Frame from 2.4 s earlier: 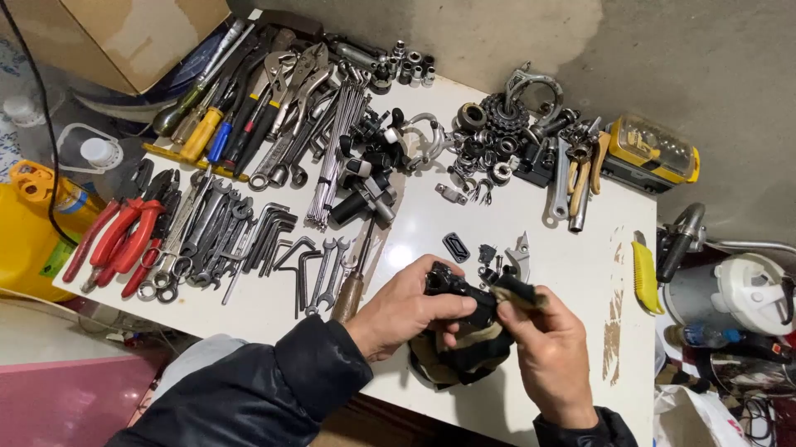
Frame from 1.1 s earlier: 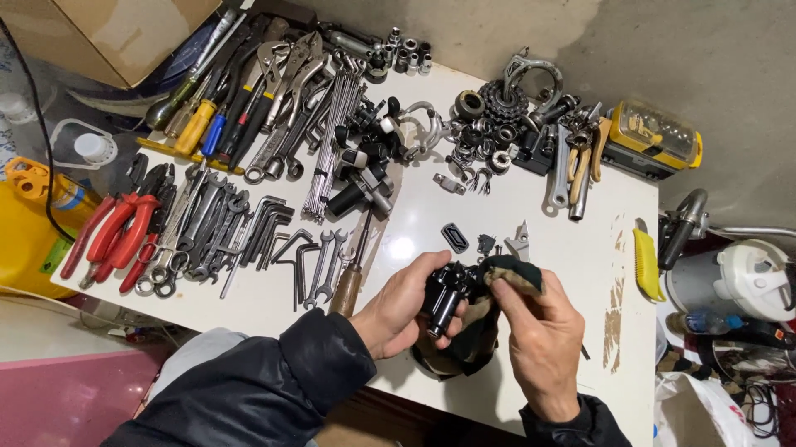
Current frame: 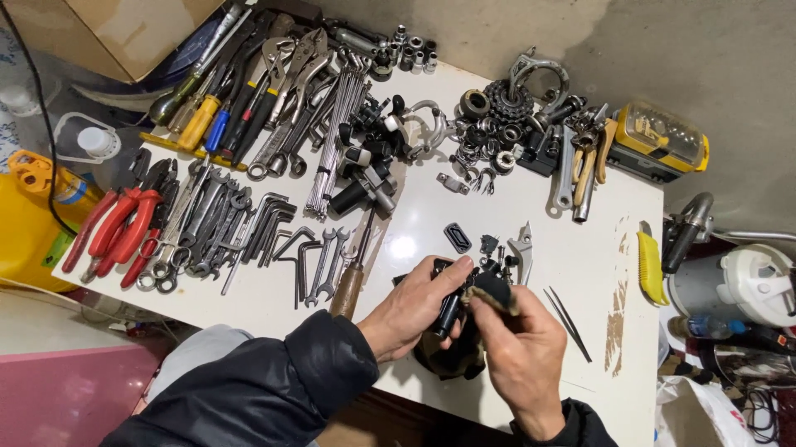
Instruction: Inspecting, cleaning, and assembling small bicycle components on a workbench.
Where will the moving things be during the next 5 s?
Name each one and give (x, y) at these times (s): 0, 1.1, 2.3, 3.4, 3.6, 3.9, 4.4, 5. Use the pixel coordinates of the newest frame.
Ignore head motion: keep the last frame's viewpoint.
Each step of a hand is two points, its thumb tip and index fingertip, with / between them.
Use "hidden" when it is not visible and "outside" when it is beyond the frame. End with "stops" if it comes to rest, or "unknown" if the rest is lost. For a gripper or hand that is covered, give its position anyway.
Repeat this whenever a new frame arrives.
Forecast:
left hand: (471, 258)/(464, 280) (474, 266)/(463, 291) (464, 260)/(454, 286) (448, 245)/(472, 271) (454, 246)/(465, 284) (459, 254)/(465, 285) (453, 254)/(460, 272) (461, 258)/(460, 275)
right hand: (472, 308)/(469, 307) (482, 296)/(490, 287) (462, 317)/(459, 324) (479, 300)/(479, 279) (491, 293)/(492, 276) (489, 296)/(488, 300) (479, 301)/(475, 304) (475, 301)/(472, 303)

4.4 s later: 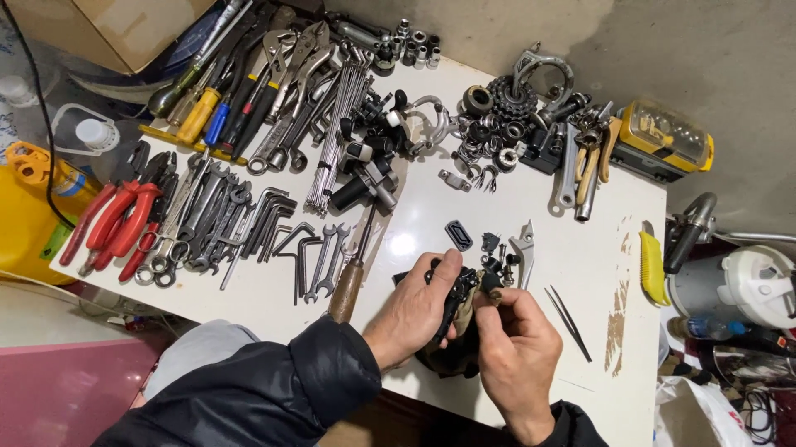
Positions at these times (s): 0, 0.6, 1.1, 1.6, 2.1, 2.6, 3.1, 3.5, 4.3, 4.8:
black brake lever housing: (456, 296) (455, 293) (458, 281) (468, 290) (472, 292) (468, 290) (468, 291) (461, 282) (464, 298) (466, 301)
camouflage cleaning cloth: (458, 340) (455, 341) (471, 340) (476, 345) (480, 345) (473, 344) (473, 342) (461, 341) (471, 348) (480, 345)
left hand: (457, 251)/(462, 269) (465, 255)/(462, 272) (486, 294)/(470, 261) (502, 331)/(482, 259) (494, 333)/(491, 261) (474, 318)/(483, 258) (483, 320)/(487, 262) (473, 313)/(476, 255) (482, 323)/(489, 276) (482, 341)/(495, 288)
right hand: (482, 298)/(478, 301) (478, 299)/(475, 300) (506, 290)/(500, 283) (513, 300)/(511, 278) (521, 292)/(522, 271) (500, 302)/(499, 293) (501, 306)/(503, 289) (483, 312)/(482, 283) (491, 308)/(488, 290) (495, 317)/(490, 305)

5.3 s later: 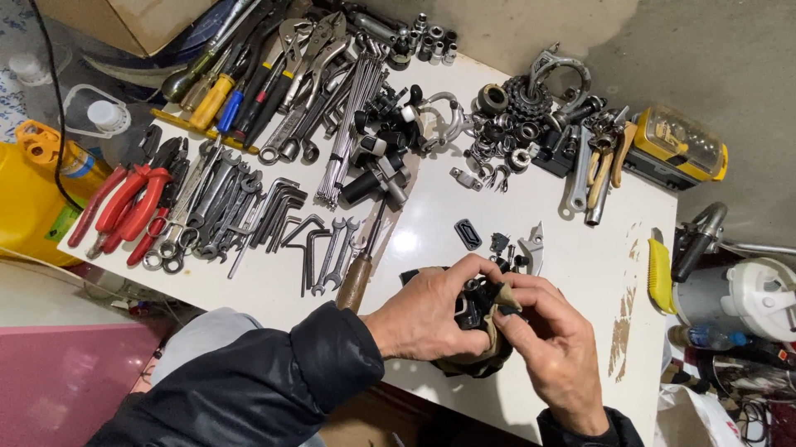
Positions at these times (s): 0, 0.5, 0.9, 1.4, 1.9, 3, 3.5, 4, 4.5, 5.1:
black brake lever housing: (476, 303) (479, 305) (477, 302) (478, 299) (475, 285) stops
left hand: (486, 336)/(499, 283) (490, 330)/(493, 277) (485, 331)/(487, 279) (488, 331)/(489, 276) (493, 326)/(487, 261) (489, 321)/(492, 260) (484, 319)/(488, 256) (482, 320)/(488, 259) (481, 322)/(489, 259) (492, 326)/(488, 262)
right hand: (500, 316)/(494, 306) (502, 310)/(498, 300) (495, 317)/(492, 303) (506, 308)/(502, 290) (519, 312)/(515, 305) (511, 308)/(504, 299) (495, 311)/(490, 305) (496, 310)/(502, 294) (500, 308)/(509, 302) (501, 310)/(509, 296)

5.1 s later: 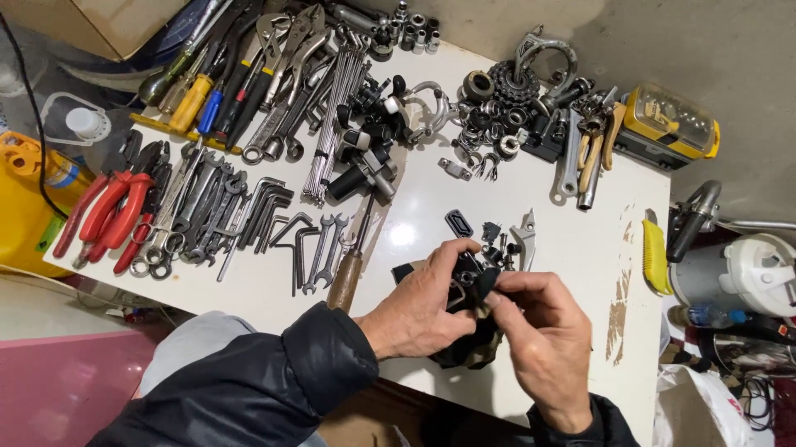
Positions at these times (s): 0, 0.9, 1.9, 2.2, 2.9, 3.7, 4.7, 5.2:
black brake lever housing: (465, 281) (465, 282) (462, 266) (455, 275) (450, 282) (450, 278) stops
camouflage cleaning cloth: (473, 338) (472, 339) (470, 329) (460, 325) (455, 328) (443, 332) stops
left hand: (483, 316)/(477, 252) (469, 314)/(473, 252) (488, 297)/(474, 242) (467, 257)/(477, 245) (456, 229)/(476, 249) (447, 232)/(468, 234) (463, 238)/(465, 239) (453, 236)/(463, 240)
right hand: (492, 300)/(499, 285) (499, 298)/(489, 299) (516, 283)/(520, 261) (492, 293)/(493, 273) (485, 295)/(481, 290) (464, 304)/(455, 303) (471, 282)/(473, 270) (467, 293)/(467, 278)

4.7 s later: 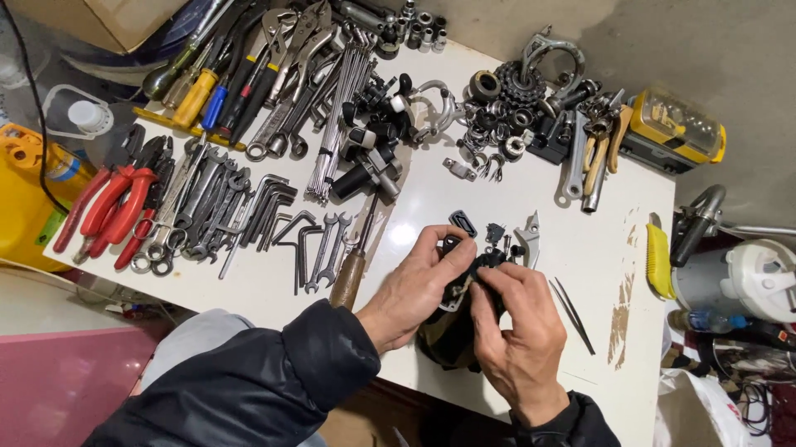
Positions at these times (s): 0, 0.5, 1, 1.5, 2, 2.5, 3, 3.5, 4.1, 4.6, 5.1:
black brake lever housing: (455, 273) (457, 278) (462, 279) (463, 283) (445, 275) (451, 280) (438, 262) (445, 272) (452, 274) (475, 287) (477, 289)
camouflage cleaning cloth: (450, 332) (452, 332) (454, 335) (457, 340) (470, 326) (448, 342) (460, 328) (444, 335) (462, 335) (470, 344) (469, 348)
left hand: (469, 241)/(470, 242) (459, 238)/(468, 242) (464, 243)/(467, 239) (465, 245)/(480, 252) (443, 215)/(459, 246) (442, 223)/(475, 250) (413, 205)/(447, 228) (425, 224)/(457, 245) (435, 210)/(475, 255) (506, 321)/(513, 278) (507, 325)/(492, 265)
right hand: (476, 285)/(478, 274) (472, 296)/(472, 282) (478, 288)/(477, 283) (481, 293)/(479, 289) (508, 296)/(509, 284) (461, 307)/(460, 299) (490, 299)/(490, 286) (446, 314)/(449, 308) (493, 306)/(494, 295) (506, 301)/(503, 286) (510, 307)/(503, 300)

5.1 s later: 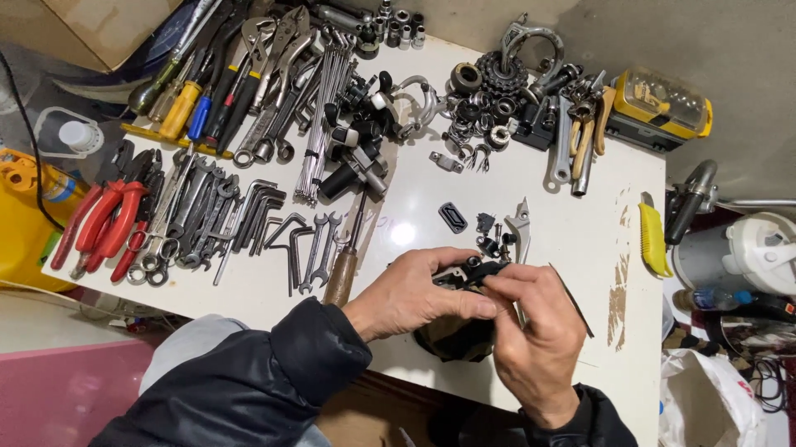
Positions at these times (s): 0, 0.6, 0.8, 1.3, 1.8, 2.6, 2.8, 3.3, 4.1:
left hand: (490, 306)/(479, 251) (467, 312)/(467, 252) (472, 303)/(466, 242) (475, 296)/(482, 235) (472, 300)/(480, 241) (468, 304)/(480, 244) (471, 307)/(486, 247) (470, 309)/(484, 246) (470, 299)/(474, 239)
right hand: (496, 290)/(489, 283) (468, 298)/(472, 267) (473, 289)/(473, 272) (497, 287)/(501, 271) (492, 281)/(491, 272) (486, 280)/(483, 275) (503, 268)/(501, 276) (494, 276)/(498, 281) (480, 282)/(481, 264)

